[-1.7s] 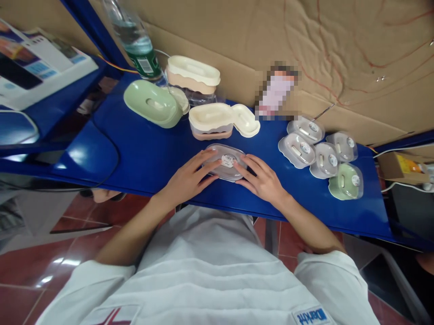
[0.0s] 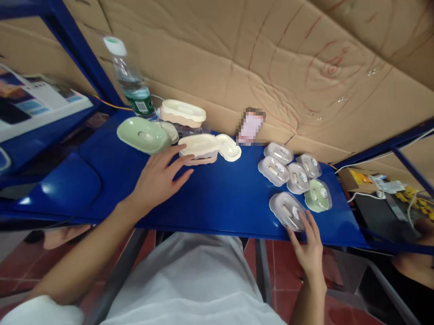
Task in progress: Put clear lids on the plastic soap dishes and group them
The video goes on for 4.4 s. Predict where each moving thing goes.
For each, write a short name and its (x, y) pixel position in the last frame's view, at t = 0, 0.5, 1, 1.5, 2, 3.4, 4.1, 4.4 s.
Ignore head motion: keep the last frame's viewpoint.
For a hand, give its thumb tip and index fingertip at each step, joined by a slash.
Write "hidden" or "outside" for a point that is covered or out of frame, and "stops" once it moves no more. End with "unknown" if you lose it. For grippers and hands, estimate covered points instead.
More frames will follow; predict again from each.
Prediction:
gray soap dish with clear lid: (288, 211) (299, 209) stops
cream soap dish base: (199, 144) (205, 157) (193, 195) (191, 206) (203, 197) (207, 193) stops
gray slotted soap tray: (200, 155) (200, 155) (197, 149) (202, 188) (204, 195) (207, 192) stops
peach slotted soap tray: (201, 161) (201, 161) (201, 161) (201, 161) (201, 161) (162, 175) (156, 176) (155, 177)
left hand: (191, 173)/(195, 160) (191, 179)/(196, 171) (176, 214)/(180, 210) (186, 214)/(181, 185) (190, 212)/(194, 194) (154, 193)/(159, 183) (155, 201)/(162, 188) (171, 211)/(180, 200)
right hand: (290, 230)/(299, 214) (272, 220)/(286, 204) (209, 171)/(202, 156) (213, 205)/(204, 202) (216, 210)/(205, 209) (233, 175)/(229, 165) (212, 154)/(209, 147) (203, 147)/(207, 130)

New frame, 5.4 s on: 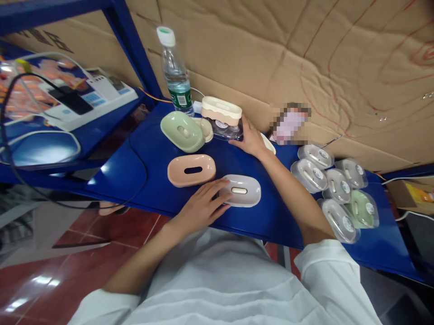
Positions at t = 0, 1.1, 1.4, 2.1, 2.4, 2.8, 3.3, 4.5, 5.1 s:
gray slotted soap tray: (239, 190) (237, 190) (236, 191) (413, 232) (392, 250) (393, 243) (387, 233) stops
peach slotted soap tray: (192, 170) (192, 170) (192, 170) (192, 170) (192, 170) (192, 170) (192, 170) (198, 171) (217, 173)
cream soap dish base: (267, 144) (267, 144) (267, 144) (267, 144) (267, 144) (267, 144) (267, 144) (261, 181) (238, 194)
clear lid with sticker: hidden (238, 187) (238, 188) (423, 234) (400, 252) (395, 241) (390, 232) stops
left hand: (227, 204)/(233, 196) (225, 203)/(227, 180) (225, 203)/(228, 183) (225, 205)/(231, 188) (227, 204)/(232, 192) (227, 204)/(232, 193) (227, 204)/(232, 196) (201, 185)/(208, 177) (218, 189)/(226, 181)
right hand: (231, 142)/(239, 116) (245, 207)/(244, 183) (242, 208)/(240, 186) (374, 242)/outside (374, 249)/(409, 255) (370, 234)/(399, 247) (383, 244)/(422, 248) (260, 185)/(258, 184) (250, 194)/(239, 192)

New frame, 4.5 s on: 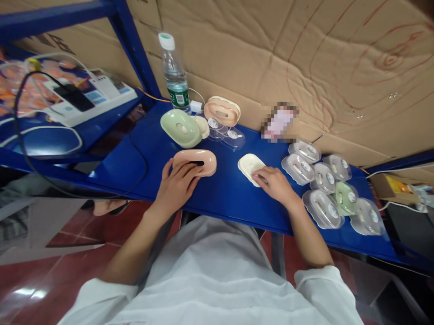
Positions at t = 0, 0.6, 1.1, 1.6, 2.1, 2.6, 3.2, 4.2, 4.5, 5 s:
peach slotted soap tray: (195, 163) (213, 165) (226, 170) (224, 173) (223, 173) (225, 172) (225, 172) (225, 180) (227, 182) (228, 186)
cream soap dish base: (253, 169) (231, 176) (232, 182) (226, 175) (224, 175) (225, 174) (225, 173) (225, 181) hidden hidden
clear lid with sticker: (216, 128) (216, 128) (216, 128) (216, 128) (216, 128) (216, 128) (216, 128) (230, 171) (229, 179) (230, 183)
left hand: (198, 176)/(204, 169) (214, 179)/(221, 171) (229, 184)/(238, 178) (218, 187)/(229, 178) (216, 187)/(226, 177) (216, 186)/(220, 174) (215, 187)/(224, 175) (217, 190)/(210, 162) (218, 192)/(216, 168) (218, 195)/(215, 175)
right hand: (253, 177)/(252, 177) (244, 184)/(234, 182) (242, 186)/(235, 176) (239, 187)/(229, 179) (238, 187)/(229, 180) (241, 184)/(230, 177) (237, 187)/(230, 179) (236, 189)/(233, 164) (230, 204)/(228, 176) (232, 203)/(223, 190)

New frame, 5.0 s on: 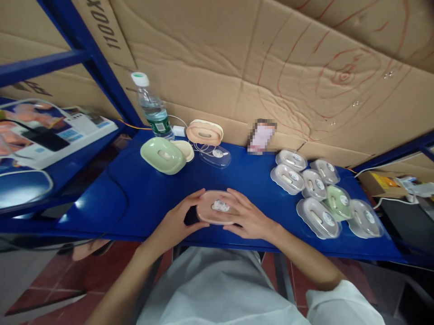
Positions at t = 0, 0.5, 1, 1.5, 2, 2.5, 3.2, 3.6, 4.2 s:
peach slotted soap tray: (218, 209) (220, 203) (223, 199) (326, 178) (322, 180) stops
green slotted soap tray: (163, 155) (163, 155) (163, 155) (163, 155) (163, 155) (163, 155) (186, 179) (209, 205) (234, 183)
cream soap dish base: (185, 150) (185, 150) (185, 150) (185, 150) (185, 150) (185, 150) (199, 166) (195, 180) (199, 201)
clear lid with sticker: (219, 206) (222, 200) (225, 196) (328, 175) (324, 177) stops
clear lid with sticker: (216, 156) (216, 156) (216, 156) (216, 156) (216, 156) (218, 161) (232, 176) stops
left hand: (208, 221)/(203, 199) (208, 218)/(204, 199) (208, 218)/(204, 191) (208, 217)/(211, 205) (208, 217)/(212, 208) (202, 212)/(207, 202) (194, 197)/(198, 193) (210, 218)/(214, 209) (194, 219)/(186, 208)
right hand: (224, 228)/(213, 215) (229, 219)/(221, 197) (232, 215)/(231, 193) (326, 188)/(339, 175) (276, 188)/(282, 168) (217, 182)/(217, 163) (238, 199)/(232, 184) (223, 230)/(218, 210) (246, 196)/(242, 190)

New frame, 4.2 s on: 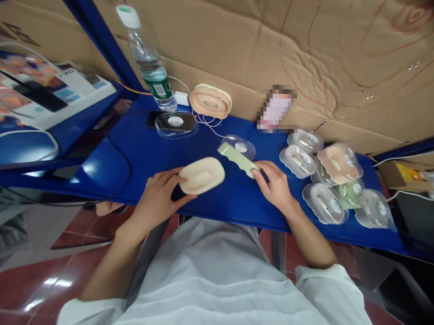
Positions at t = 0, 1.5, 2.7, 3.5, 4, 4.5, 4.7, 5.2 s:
green slotted soap tray: (239, 160) (217, 186) (219, 185) (218, 188) (295, 173) (374, 157) (359, 155) (355, 151)
cream soap dish base: (201, 175) (216, 187) hidden hidden hidden hidden hidden hidden
clear lid with sticker: (239, 147) (237, 152) (219, 183) (218, 186) (300, 173) (377, 155) (362, 153) (358, 149)
left hand: (196, 192)/(188, 181) (204, 198)/(209, 181) (205, 198)/(203, 168) (207, 204)/(206, 174) (205, 199)/(199, 165) (204, 195)/(206, 173) (204, 194)/(208, 176) (179, 147)/(177, 126)
right hand: (251, 174)/(247, 168) (242, 165)/(247, 146) (229, 205)/(224, 187) (232, 206)/(226, 186) (289, 199)/(316, 180) (367, 165)/(391, 161) (355, 169)/(373, 157) (372, 167)/(407, 150)

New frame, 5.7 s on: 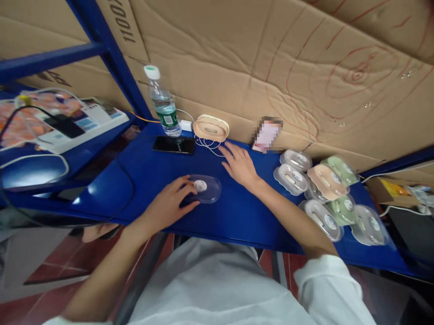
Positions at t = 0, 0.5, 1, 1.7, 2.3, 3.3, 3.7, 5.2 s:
peach slotted soap tray: (211, 129) (216, 137) (220, 190) (220, 186) (220, 186) (232, 194) (224, 208) (217, 196)
cream soap dish base: (214, 119) (214, 119) (214, 119) (214, 119) (206, 165) (219, 209) (222, 209) hidden
clear lid with sticker: (202, 189) (216, 206) (214, 207) (180, 184) (177, 183) (173, 182) (173, 182) (217, 193)
left hand: (197, 201)/(196, 195) (208, 220)/(210, 208) (212, 217)/(203, 185) (178, 196)/(175, 181) (178, 195)/(172, 180) (217, 220)/(222, 207) (217, 228)/(223, 212) (211, 209)/(215, 189)
right hand: (225, 163)/(219, 150) (231, 142)/(225, 132) (241, 200)/(232, 189) (236, 158)/(224, 145) (222, 174)/(217, 174) (248, 212)/(237, 206) (241, 226)/(227, 217) (246, 225)/(246, 203)

